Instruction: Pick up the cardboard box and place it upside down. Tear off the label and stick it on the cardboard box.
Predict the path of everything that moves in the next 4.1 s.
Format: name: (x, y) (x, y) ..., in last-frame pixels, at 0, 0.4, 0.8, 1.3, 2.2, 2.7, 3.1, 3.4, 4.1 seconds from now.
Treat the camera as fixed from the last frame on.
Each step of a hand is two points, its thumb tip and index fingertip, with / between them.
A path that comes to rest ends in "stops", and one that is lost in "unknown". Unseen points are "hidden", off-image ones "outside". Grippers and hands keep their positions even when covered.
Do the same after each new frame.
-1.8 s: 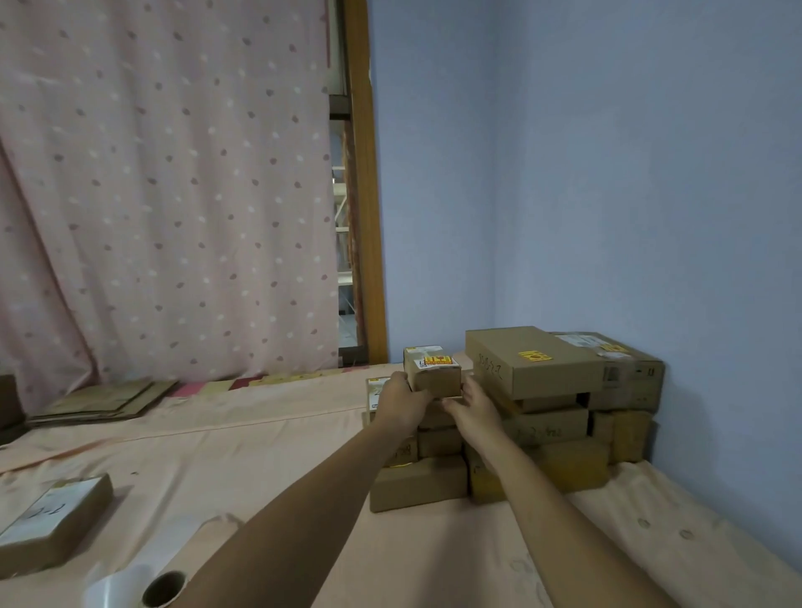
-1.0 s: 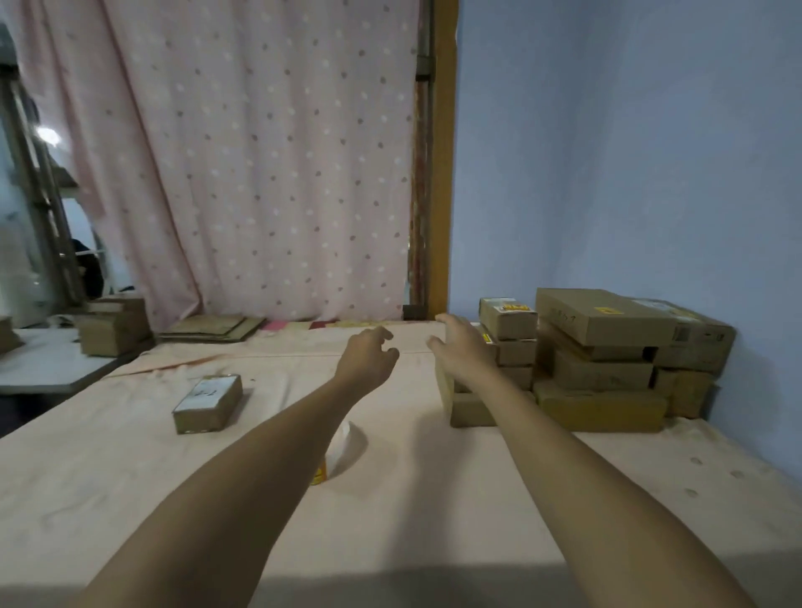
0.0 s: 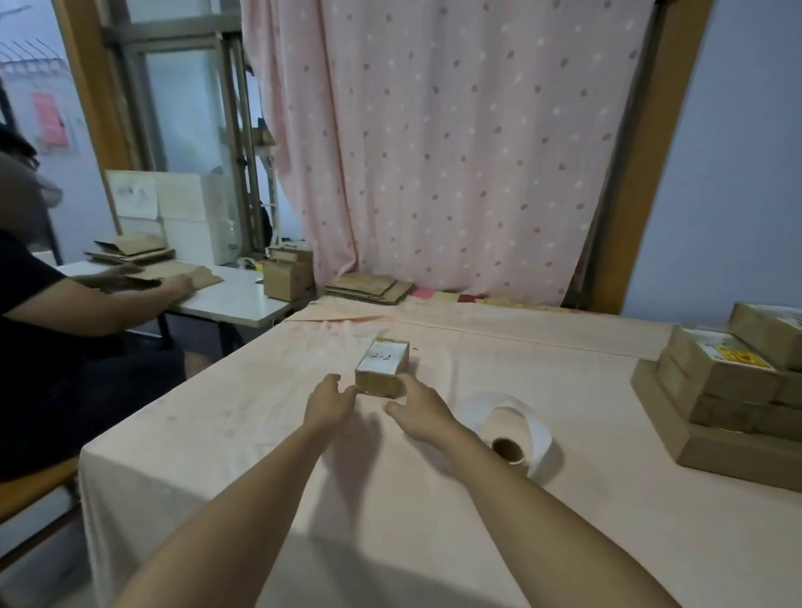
small cardboard box marked 2-2: (382, 367) (382, 366) (380, 362) (370, 338) (611, 391) (639, 464) stops
roll of yellow stickers with white backing strip: (508, 455) (508, 455) (508, 455) (508, 455) (508, 455) (508, 455) (508, 455) (507, 468) (543, 477)
left hand: (351, 388)/(337, 377) (365, 399)/(371, 378) (365, 380)/(363, 367) (363, 365)/(350, 360) (602, 428)/(586, 419) (616, 505)/(621, 483) (558, 498)/(566, 484) (495, 478)/(517, 456) (552, 482)/(552, 490)
right hand: (387, 407)/(391, 384) (372, 401)/(386, 382) (375, 385)/(388, 372) (379, 370)/(386, 358) (647, 430)/(653, 426) (667, 502)/(673, 490) (674, 510)/(682, 499) (674, 511)/(680, 501) (570, 508)/(571, 482)

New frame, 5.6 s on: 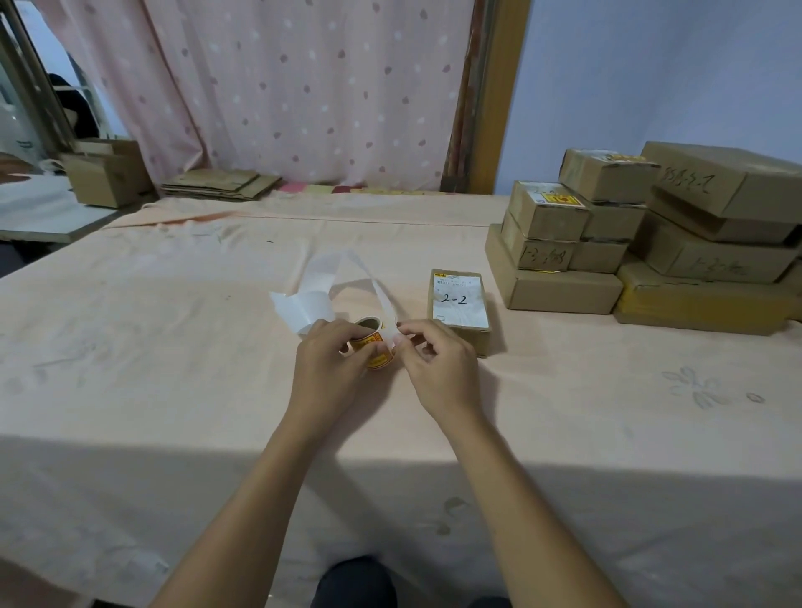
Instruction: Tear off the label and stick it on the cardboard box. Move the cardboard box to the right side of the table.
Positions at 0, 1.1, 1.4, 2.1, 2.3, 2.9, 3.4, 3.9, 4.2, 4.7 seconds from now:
small cardboard box marked 2-2: (459, 310) (459, 310) (459, 310) (471, 302) (472, 303) (474, 303) (470, 291) (534, 196) (571, 149) (576, 163)
roll of yellow stickers with white backing strip: (371, 343) (351, 338) stops
yellow and red sticker label: (373, 349) (433, 320) (472, 304) (483, 303) (478, 306) (479, 309) (477, 292) (543, 202) (583, 142) (588, 152)
left hand: (377, 345)/(379, 340) (371, 335)/(371, 333) (425, 333)/(426, 334) (448, 321)/(452, 311) (447, 321)/(452, 310) (454, 318)/(449, 307) (452, 320)/(452, 295) (500, 243)/(498, 205) (531, 182)/(538, 153) (545, 188)/(549, 163)
right hand: (399, 336)/(400, 334) (447, 322)/(453, 311) (485, 296)/(484, 292) (481, 297)/(486, 286) (478, 302)/(481, 295) (500, 286)/(498, 295) (484, 317)/(494, 300) (554, 238)/(562, 224) (594, 181)/(595, 167) (590, 190)/(594, 181)

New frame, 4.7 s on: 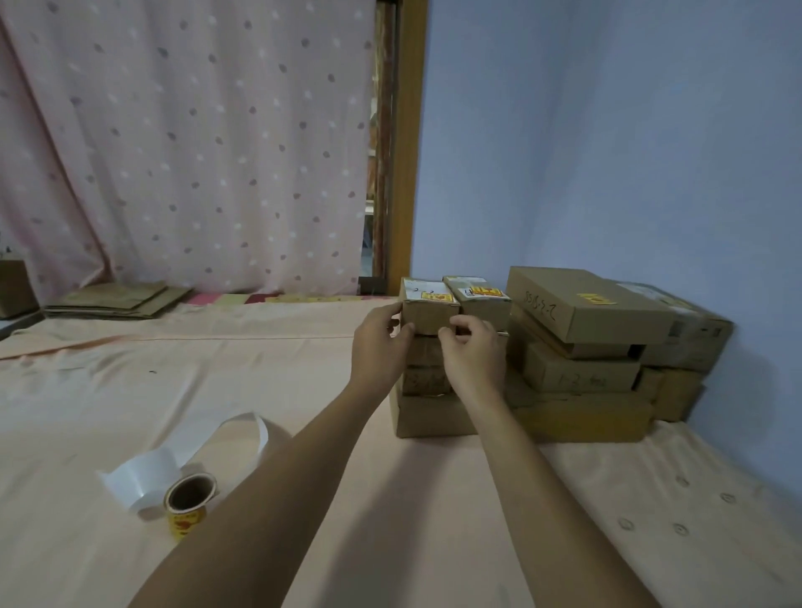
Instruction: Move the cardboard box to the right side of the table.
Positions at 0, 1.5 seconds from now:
left hand: (409, 324)/(411, 300) (313, 349)/(303, 335)
right hand: (447, 326)/(452, 316) (329, 369)/(351, 355)

